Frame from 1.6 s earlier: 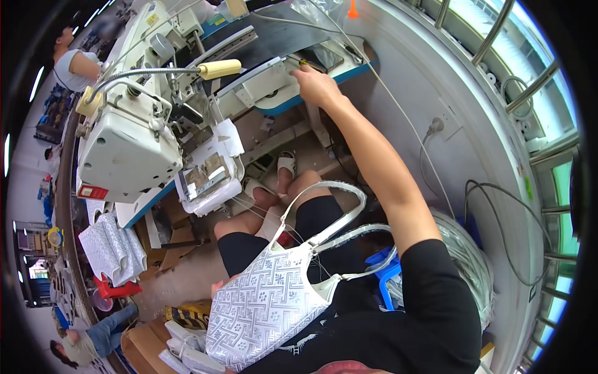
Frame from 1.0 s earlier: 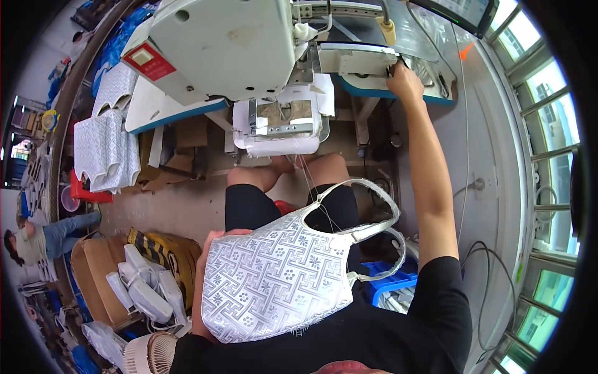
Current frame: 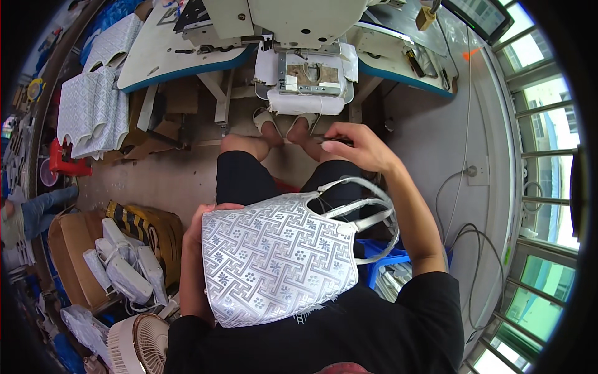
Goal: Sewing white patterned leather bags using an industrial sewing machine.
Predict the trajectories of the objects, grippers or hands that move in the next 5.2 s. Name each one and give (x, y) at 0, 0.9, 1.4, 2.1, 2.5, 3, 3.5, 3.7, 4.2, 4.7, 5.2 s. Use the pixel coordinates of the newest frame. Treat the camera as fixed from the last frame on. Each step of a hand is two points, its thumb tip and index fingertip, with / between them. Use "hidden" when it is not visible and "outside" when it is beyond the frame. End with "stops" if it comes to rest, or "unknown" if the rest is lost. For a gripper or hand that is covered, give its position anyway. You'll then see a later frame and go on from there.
white patterned leather handbag: (278, 260) (233, 255) (247, 248) (259, 256) (263, 256) (266, 260) (269, 261) (271, 260) (266, 256) (259, 250) (274, 229)
black thread snips: (335, 139) (333, 150) (331, 159) (289, 175) (291, 174) (313, 198) (318, 216) (316, 226) (308, 224) (293, 206) (361, 16)
left hand: (211, 205)/(241, 206) (219, 169)/(227, 172) (230, 162)/(246, 176) (251, 167)/(265, 175) (256, 171)/(268, 178) (261, 178)/(272, 185) (265, 180)/(277, 186) (265, 179)/(280, 186) (259, 179)/(273, 186) (243, 172)/(259, 179) (261, 164)/(270, 175)
right hand: (327, 150)/(326, 145) (320, 257)/(304, 234) (298, 157)/(301, 145) (278, 191)/(277, 178) (279, 191)/(280, 181) (289, 202)/(282, 188) (300, 215)/(284, 208) (306, 213)/(289, 205) (307, 214)/(279, 206) (293, 206)/(279, 196) (351, 8)/(348, 4)

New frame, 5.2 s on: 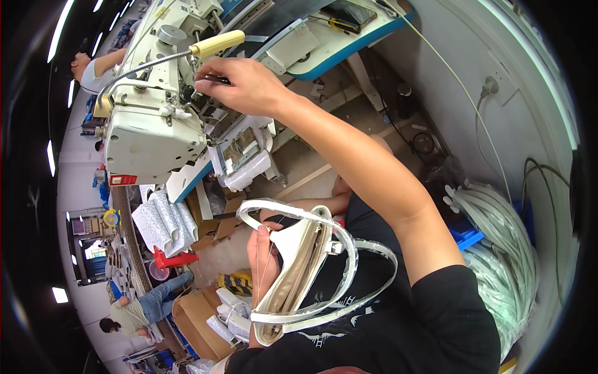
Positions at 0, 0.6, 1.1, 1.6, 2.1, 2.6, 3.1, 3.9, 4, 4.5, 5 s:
white patterned leather handbag: (294, 269) (298, 262) (282, 269) (259, 274) (258, 272) (241, 282) (251, 277) (253, 275) stops
black thread snips: (215, 79) (205, 75) (297, 176) (274, 251) (246, 238) (274, 254) (261, 300) (266, 283) (270, 283) stops
left hand: (258, 226)/(277, 227) (264, 216)/(283, 219) (247, 218)/(264, 218) (238, 212)/(256, 211) (239, 209)/(258, 208) (200, 249)/(214, 244) (193, 227)/(200, 227) (227, 259)/(234, 259) (227, 259)/(235, 261) (224, 263)/(234, 262) (224, 264)/(235, 260)
right hand: (201, 87)/(206, 78) (186, 88)/(199, 101) (283, 192)/(282, 183) (276, 264)/(256, 253) (243, 249)/(233, 244) (272, 265)/(258, 258) (259, 299)/(237, 294) (271, 280)/(252, 277) (272, 281)/(256, 277) (270, 286)/(262, 278) (269, 288)/(261, 280)

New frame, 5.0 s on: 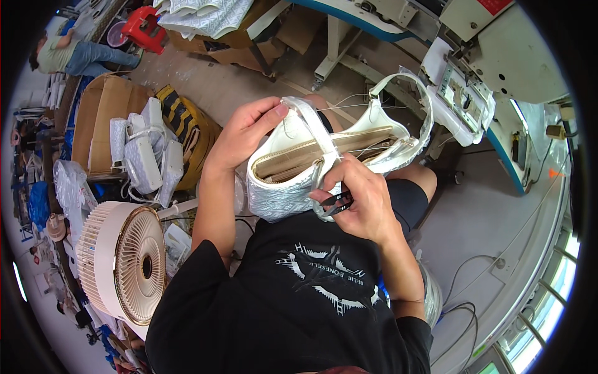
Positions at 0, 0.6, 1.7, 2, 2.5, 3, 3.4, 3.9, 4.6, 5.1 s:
white patterned leather handbag: (318, 164) (312, 160) (309, 159) (314, 156) (319, 158) (319, 158) (326, 155) (318, 156) stops
black thread snips: (337, 203) (363, 172) (402, 155) (453, 182) (529, 159) (541, 147) (549, 138) (557, 128) hidden (569, 177)
left hand: (284, 108)/(294, 117) (292, 103)/(313, 102) (322, 94)/(316, 93) (325, 102)/(327, 98) (330, 114)/(330, 104) (334, 114)/(329, 105) (334, 110)/(327, 101) (318, 105)/(315, 100) stops
right hand: (316, 195)/(332, 186) (321, 180)/(341, 172) (382, 152)/(380, 136) (441, 168)/(429, 157) (522, 146)/(517, 131) (526, 124)/(534, 106) (547, 146)/(555, 135) (554, 130)/(565, 121) unknown

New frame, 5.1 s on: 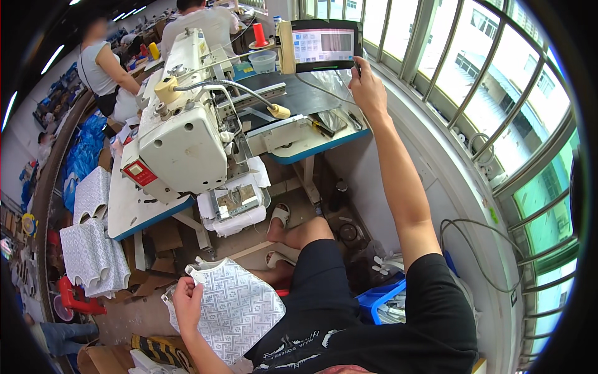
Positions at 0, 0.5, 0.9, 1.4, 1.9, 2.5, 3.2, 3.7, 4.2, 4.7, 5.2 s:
white patterned leather handbag: (233, 307) (233, 306) (234, 306) (233, 305) (234, 309) (233, 306) (230, 312) (222, 312) (221, 302) stops
black thread snips: (358, 69) (358, 67) (359, 59) (361, 54) (357, 59) (364, 68) hidden hidden hidden hidden (263, 264)
left hand: (200, 286)/(197, 285) (200, 286)/(197, 284) (201, 285)/(197, 284) (203, 286)/(199, 284) (197, 286)/(196, 287) (193, 282)/(195, 285) (194, 293)/(190, 283) (212, 313)/(199, 300) (253, 286)/(241, 267) (229, 294)/(212, 282) (211, 289)/(200, 278)
right hand: (352, 70)/(355, 62) (354, 69)/(355, 57) (354, 59)/(354, 47) (356, 57)/(354, 45) (355, 60)/(355, 50) (359, 65)/(360, 55) (363, 103)/(358, 93) (253, 307)/(244, 269) (273, 268)/(261, 257) (262, 278)/(253, 266) (248, 279)/(245, 269)

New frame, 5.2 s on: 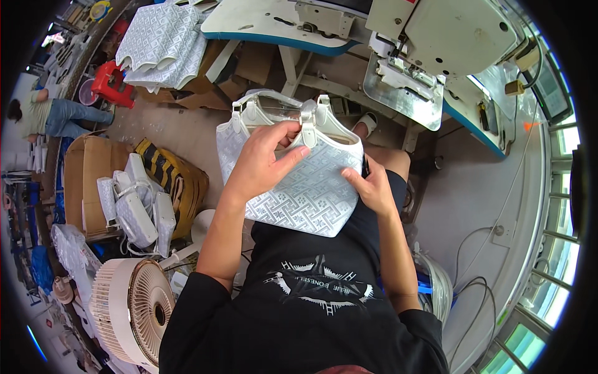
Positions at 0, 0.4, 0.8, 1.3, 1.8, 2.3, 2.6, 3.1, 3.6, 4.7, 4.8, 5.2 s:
white patterned leather handbag: (294, 173) (294, 174) (298, 173) (304, 173) (309, 169) (295, 170) (299, 170) (300, 170) (300, 180) (297, 170) stops
black thread snips: (365, 168) (350, 149) (329, 126) (441, 157) (516, 91) (513, 82) (534, 96) (538, 120) hidden hidden hidden (394, 206)
left hand: (306, 151)/(301, 130) (301, 138)/(297, 125) (298, 130)/(298, 121) (301, 127)/(299, 119) (308, 124)/(303, 120) (284, 122)/(278, 123) (289, 122)/(283, 123) (288, 124)/(286, 119) (274, 154)/(280, 154) (343, 215)/(341, 187) (344, 215)/(343, 187) (342, 215)/(340, 181)
right hand: (342, 169)/(341, 156) (358, 157)/(361, 143) (325, 132)/(336, 121) (431, 146)/(439, 131) (513, 88)/(526, 80) (511, 81)/(527, 72) (531, 92)/(548, 89) (537, 114)/(549, 116) (431, 174)/(423, 159) (388, 211)/(383, 198) (387, 206)/(385, 193) (379, 200)/(379, 186)

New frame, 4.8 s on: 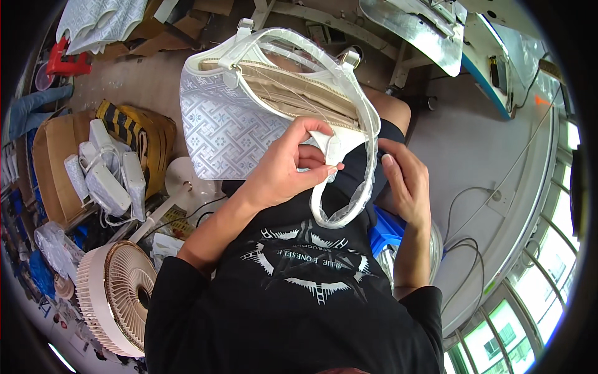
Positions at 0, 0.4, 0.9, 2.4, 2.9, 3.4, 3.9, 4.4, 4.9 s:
white patterned leather handbag: (266, 114) (266, 113) (271, 119) (280, 126) (289, 132) (272, 116) (310, 93) (317, 95) (315, 97)
black thread snips: hidden (390, 160) (382, 143) (312, 157) (311, 135) (309, 115) (310, 106) (305, 117) (303, 119)
left hand: (329, 170)/(327, 133) (326, 170)/(323, 127) (215, 69)/(216, 64) (259, 190)/(278, 177) (264, 118)/(264, 92) (209, 56)/(223, 77) (264, 81)/(270, 102) (253, 88)/(266, 109) (256, 93)/(266, 113)
right hand: (383, 160)/(380, 143) (372, 151)/(372, 133) (364, 140)/(358, 132) (314, 161)/(292, 138) (367, 117)/(357, 95) (312, 120)/(304, 114) (301, 111)/(311, 103) (296, 121)/(308, 114) (293, 121)/(305, 115)

